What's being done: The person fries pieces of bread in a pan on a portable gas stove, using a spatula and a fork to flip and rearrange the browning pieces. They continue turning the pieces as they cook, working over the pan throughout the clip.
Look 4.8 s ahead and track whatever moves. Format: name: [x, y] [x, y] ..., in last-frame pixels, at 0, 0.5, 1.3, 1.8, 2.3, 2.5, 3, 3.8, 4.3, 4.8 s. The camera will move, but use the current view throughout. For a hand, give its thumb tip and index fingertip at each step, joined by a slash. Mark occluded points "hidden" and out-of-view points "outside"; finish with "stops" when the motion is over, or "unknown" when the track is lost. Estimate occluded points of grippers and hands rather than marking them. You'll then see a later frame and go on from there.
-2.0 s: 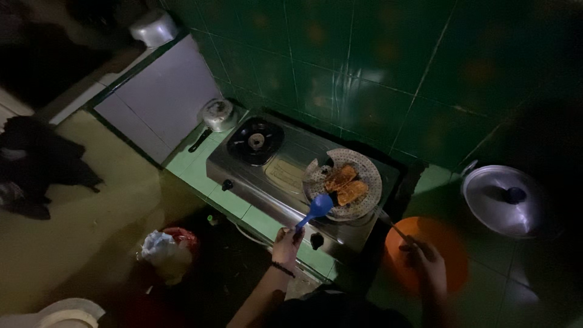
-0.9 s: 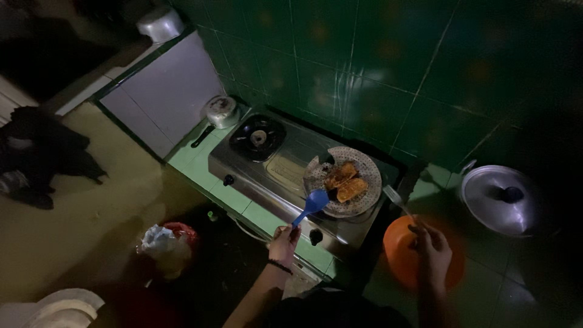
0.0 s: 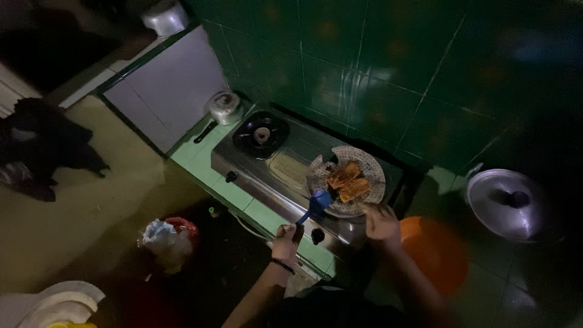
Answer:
blue plastic spatula: [313, 209] [320, 209] [330, 200] [327, 197] [332, 204] [331, 203] [329, 206] [323, 207] [312, 202] [315, 202]
metal fork: [363, 204] [371, 199] [384, 193] [370, 190] [389, 189] [391, 187] [387, 188] [382, 184] [373, 178] [364, 173]
left hand: [293, 225]/[290, 227] [302, 228]/[297, 224] [311, 216]/[309, 218] [312, 216]/[308, 221] [321, 216]/[316, 219] [320, 218]/[315, 220] [313, 220]/[310, 222] [308, 221]/[306, 224] [299, 219]/[296, 223] [302, 217]/[301, 222]
right hand: [369, 212]/[364, 204] [360, 207]/[354, 199] [418, 188]/[397, 186] [394, 192]/[389, 186] [404, 185]/[404, 184] [413, 188]/[413, 186] [408, 186]/[405, 187] [400, 179]/[399, 178] [348, 179]/[348, 174] [347, 175]/[348, 172]

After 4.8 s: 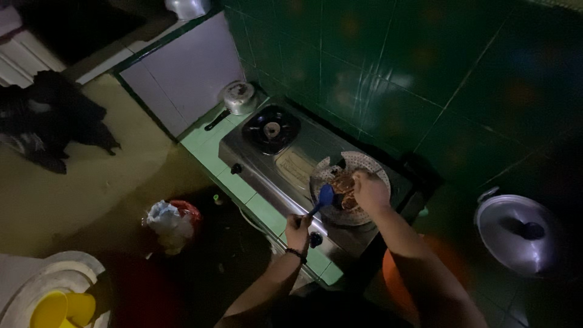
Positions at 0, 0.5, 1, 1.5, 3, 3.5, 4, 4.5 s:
blue plastic spatula: [320, 203] [317, 195] [321, 190] [321, 193] [321, 195] [321, 194] [319, 197] [330, 207]
metal fork: [374, 180] [366, 173] [377, 179] [388, 182] [370, 173] [382, 182] [387, 181] [387, 195]
browned bread piece: [350, 201] [350, 201] [350, 201] [350, 201] [350, 201] [350, 201] [350, 201] [367, 196]
left hand: [306, 217]/[303, 221] [306, 207]/[303, 212] [307, 205]/[304, 209] [308, 207]/[305, 210] [307, 207]/[305, 211] [307, 211]/[303, 213] [306, 209]/[303, 212] [313, 217]/[307, 218]
right hand: [356, 180]/[358, 177] [387, 170]/[387, 170] [399, 178]/[394, 180] [403, 184]/[411, 183] [383, 178]/[388, 178] [400, 181]/[403, 181] [409, 183]/[408, 184] [408, 192]/[403, 193]

